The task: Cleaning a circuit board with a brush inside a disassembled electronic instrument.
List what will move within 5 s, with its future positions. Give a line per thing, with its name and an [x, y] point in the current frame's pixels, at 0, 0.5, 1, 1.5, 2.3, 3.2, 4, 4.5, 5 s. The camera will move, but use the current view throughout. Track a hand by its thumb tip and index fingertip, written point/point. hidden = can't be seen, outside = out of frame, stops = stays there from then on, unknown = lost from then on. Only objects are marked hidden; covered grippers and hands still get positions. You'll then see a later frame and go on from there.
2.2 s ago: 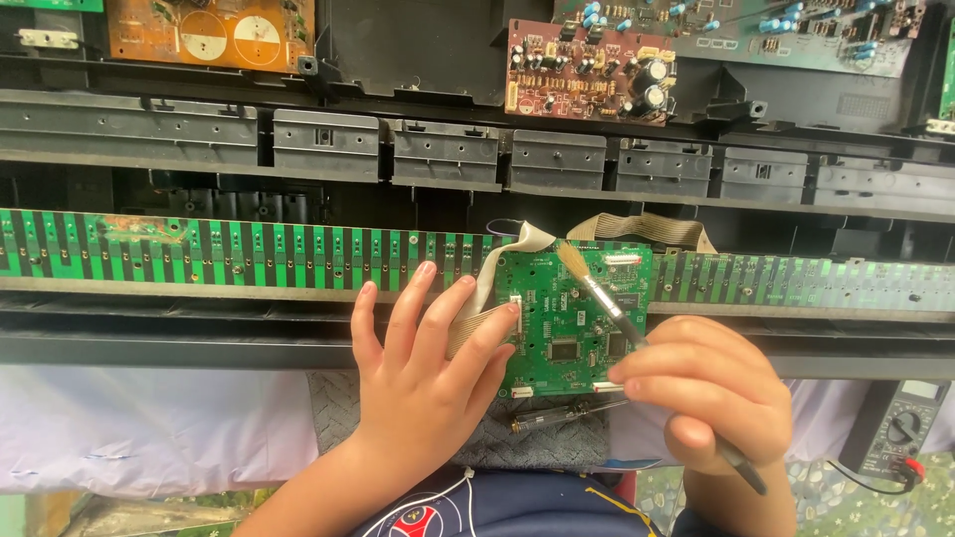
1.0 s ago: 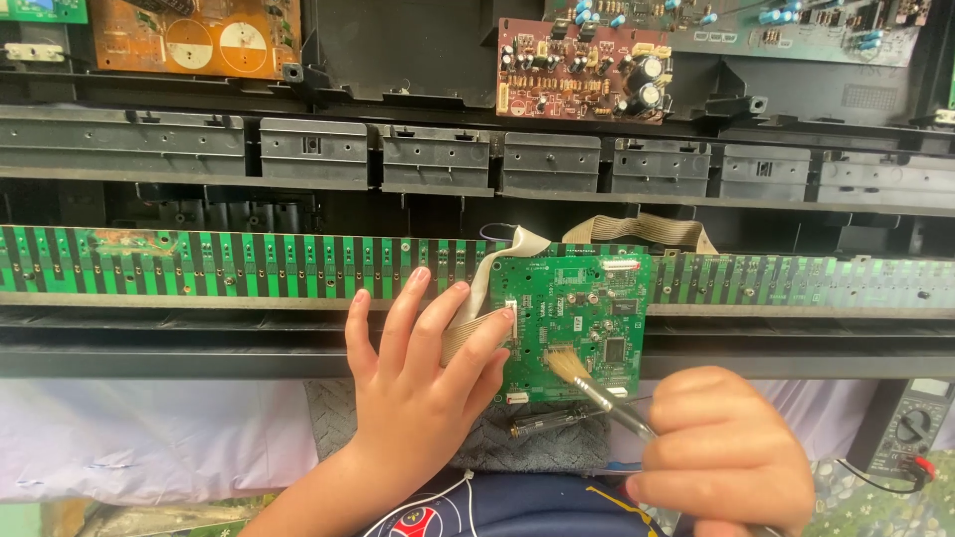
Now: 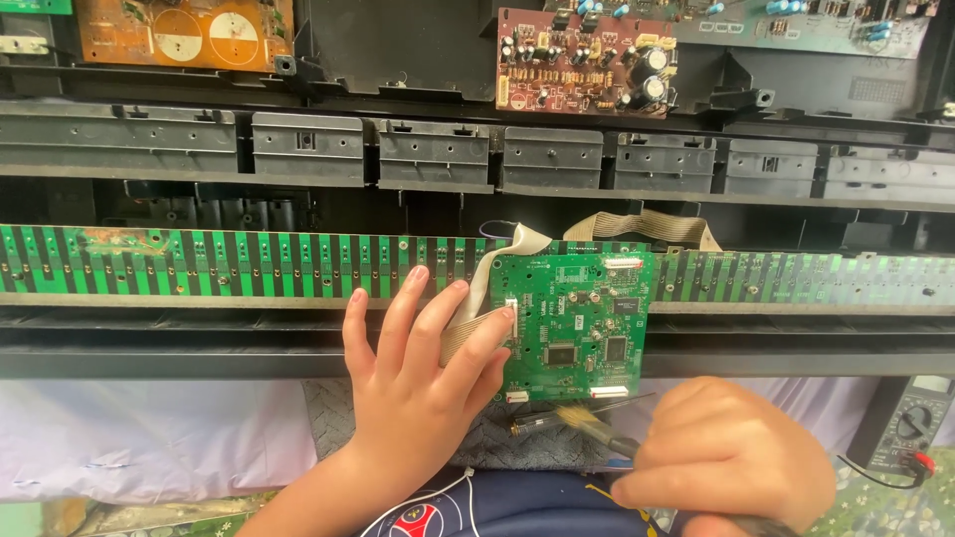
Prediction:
black-handled paintbrush: [664, 468] [700, 447] [692, 410] [648, 385] [649, 418] [662, 422] [677, 439] [751, 419] [821, 342]
right hand: [686, 525]/[610, 487] [782, 522]/[677, 425] [625, 415]/[630, 363] [613, 402]/[586, 368] [603, 424]/[593, 396] [624, 433]/[609, 406] [693, 499]/[636, 439] [768, 454]/[712, 391] [811, 328]/[810, 322]

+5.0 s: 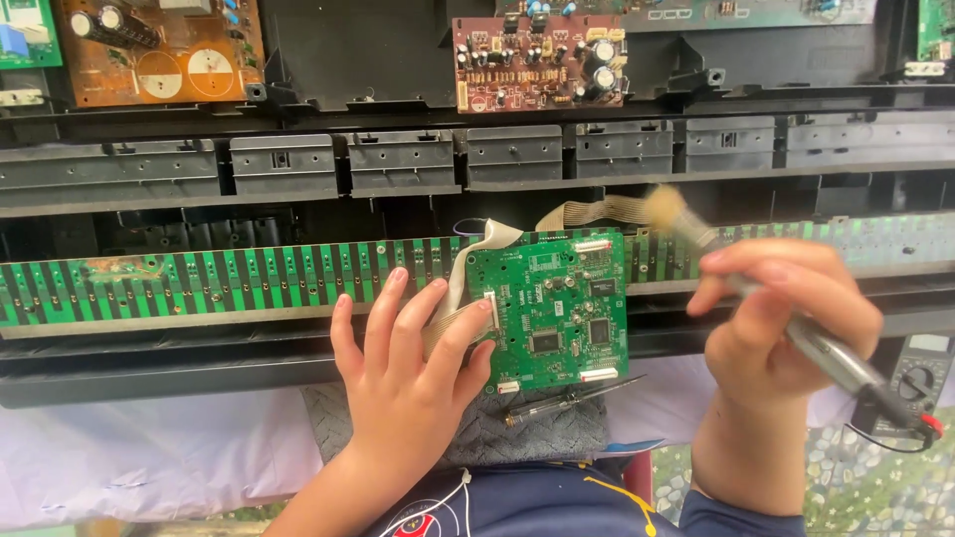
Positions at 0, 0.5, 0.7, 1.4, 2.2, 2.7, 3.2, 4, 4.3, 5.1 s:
black-handled paintbrush: [773, 306] [706, 325] [712, 312] [692, 350] [714, 478] [698, 485] [656, 461] [697, 492] [697, 462] [731, 322]
right hand: [763, 293]/[762, 288] [710, 324]/[710, 301] [707, 336]/[703, 310] [722, 425]/[693, 397] outside/[738, 530] outside/[680, 505] outside/[607, 495] outside/[668, 513] outside/[656, 466] [765, 349]/[704, 302]

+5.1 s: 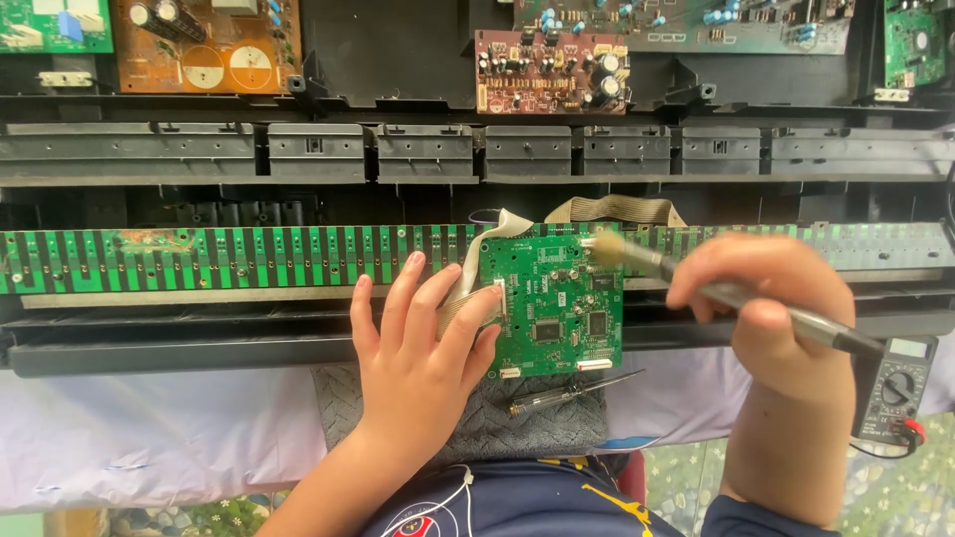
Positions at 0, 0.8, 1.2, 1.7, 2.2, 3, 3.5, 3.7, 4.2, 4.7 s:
black-handled paintbrush: [727, 292] [712, 323] [633, 324] [670, 387] [594, 429] [575, 448] [606, 391] [617, 367] [656, 356] [633, 341]
left hand: [490, 313]/[493, 294] [490, 313]/[496, 294] [491, 314]/[495, 293] [488, 313]/[493, 293] [488, 313]/[491, 289] [479, 313]/[489, 292] [466, 314]/[493, 294] [463, 314]/[496, 298] [503, 329]/[495, 299] [497, 330]/[484, 293]
right hand: [757, 311]/[701, 278] [723, 343]/[663, 342] [621, 402]/[603, 355] [674, 425]/[616, 393] [561, 504]/[564, 454] [528, 519]/[537, 469] [617, 414]/[578, 406] [609, 397]/[584, 380] [683, 376]/[623, 382] [663, 374]/[607, 353]

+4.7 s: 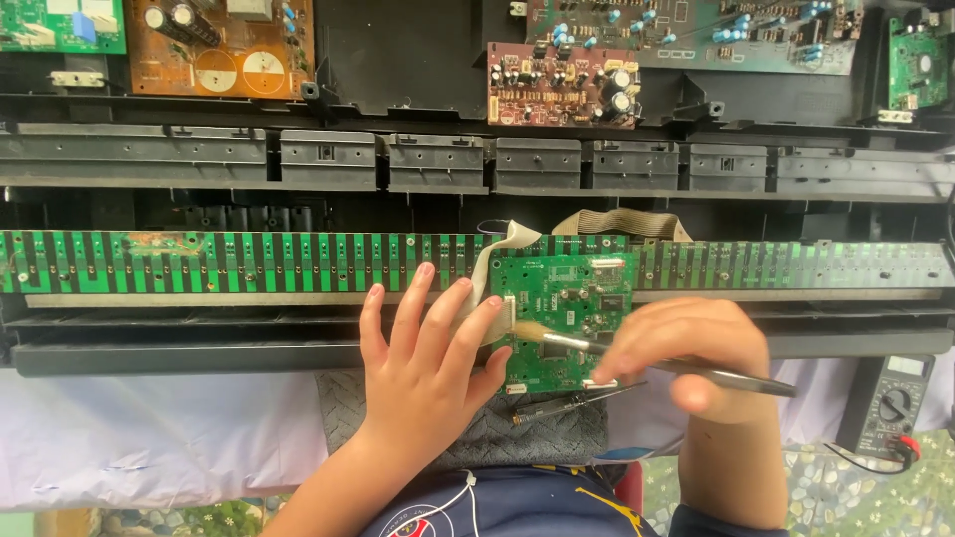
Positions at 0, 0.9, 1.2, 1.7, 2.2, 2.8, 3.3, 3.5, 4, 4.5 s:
black-handled paintbrush: [645, 358] [637, 334] [640, 386] [534, 421] [519, 426] [590, 401] [597, 443] [607, 401] [614, 450] [616, 418]
left hand: [505, 340]/[494, 303] [504, 339]/[487, 298] [474, 342]/[487, 298] [440, 335]/[473, 300] [454, 326]/[471, 290] [471, 351]/[515, 323] [507, 341]/[505, 311] [502, 338]/[501, 307] [497, 331]/[497, 305] [499, 329]/[498, 303]
right hand: [675, 394]/[617, 368] [647, 366]/[609, 359] [675, 464]/[620, 427] [504, 488]/[513, 442] [492, 479]/[515, 443] [578, 450]/[585, 440] [616, 510]/[632, 481] [593, 490]/[618, 457] [610, 491]/[654, 471] [628, 475]/[642, 464]

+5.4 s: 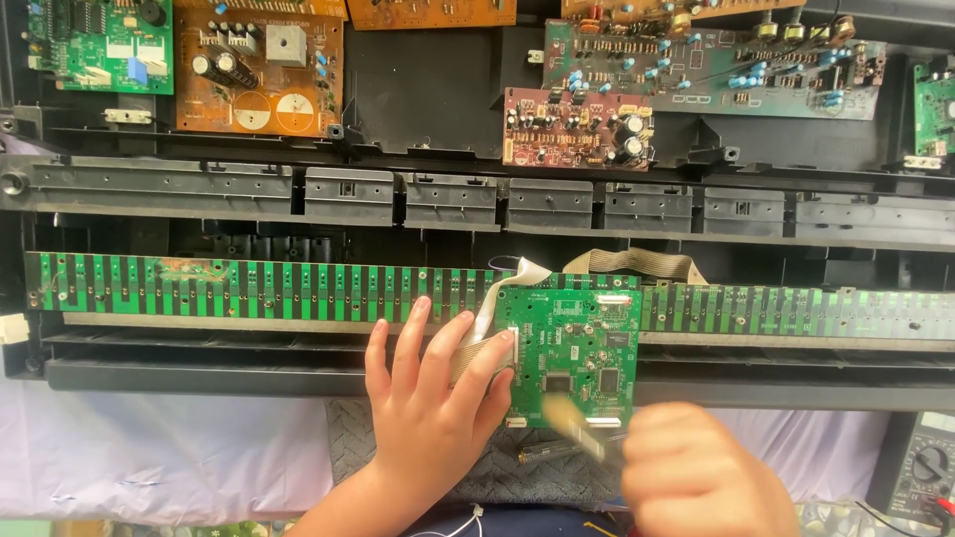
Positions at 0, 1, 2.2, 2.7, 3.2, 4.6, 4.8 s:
black-handled paintbrush: [627, 477] [593, 476] [618, 488] [645, 398] [637, 391] [648, 447] [650, 447]
right hand: outside/[672, 518] [567, 515]/[621, 523] [653, 536]/[670, 523] [625, 427]/[660, 385] [642, 403]/[630, 374] [652, 473]/[648, 447] [656, 468]/[652, 446]

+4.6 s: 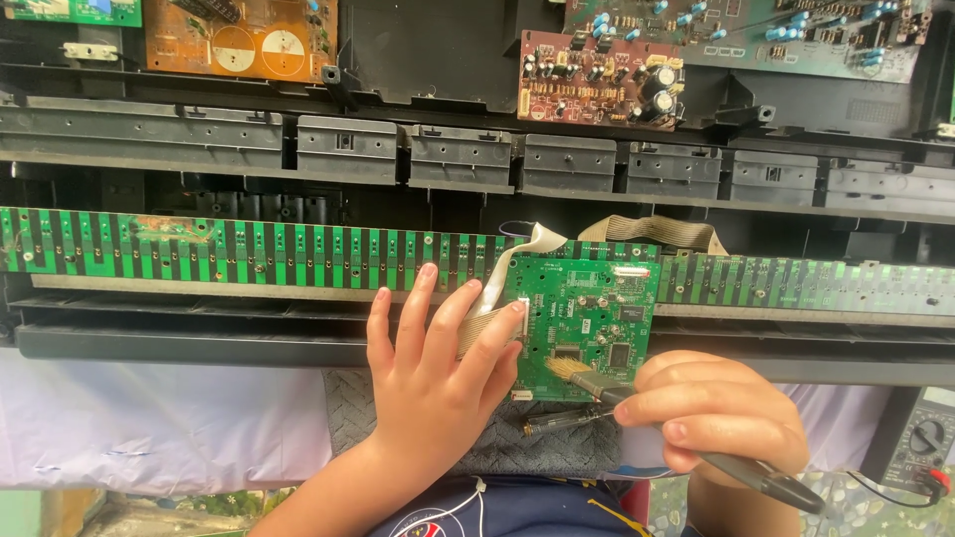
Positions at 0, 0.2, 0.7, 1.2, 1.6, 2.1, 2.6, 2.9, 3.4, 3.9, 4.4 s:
black-handled paintbrush: [671, 428] [673, 428] [690, 397] [655, 430] [632, 482] [692, 470] [670, 428] [652, 417] [712, 455] [639, 410] [671, 434]
left hand: [513, 335]/[517, 308] [513, 334]/[517, 308] [512, 334]/[517, 309] [515, 333]/[522, 306] [515, 334]/[520, 307] [517, 336]/[524, 310] [526, 340]/[562, 350] [552, 344]/[555, 353] [525, 332]/[548, 326] [514, 330]/[533, 304] [516, 328]/[534, 305]
right hand: [675, 455]/[672, 429] [679, 450]/[675, 427] [706, 417]/[692, 403] [659, 482]/[624, 454] [630, 518]/[608, 509] [708, 519]/[663, 472] [640, 430]/[619, 380] [624, 421]/[609, 369] [760, 514]/[730, 445] [612, 427]/[592, 421] [639, 440]/[621, 435]

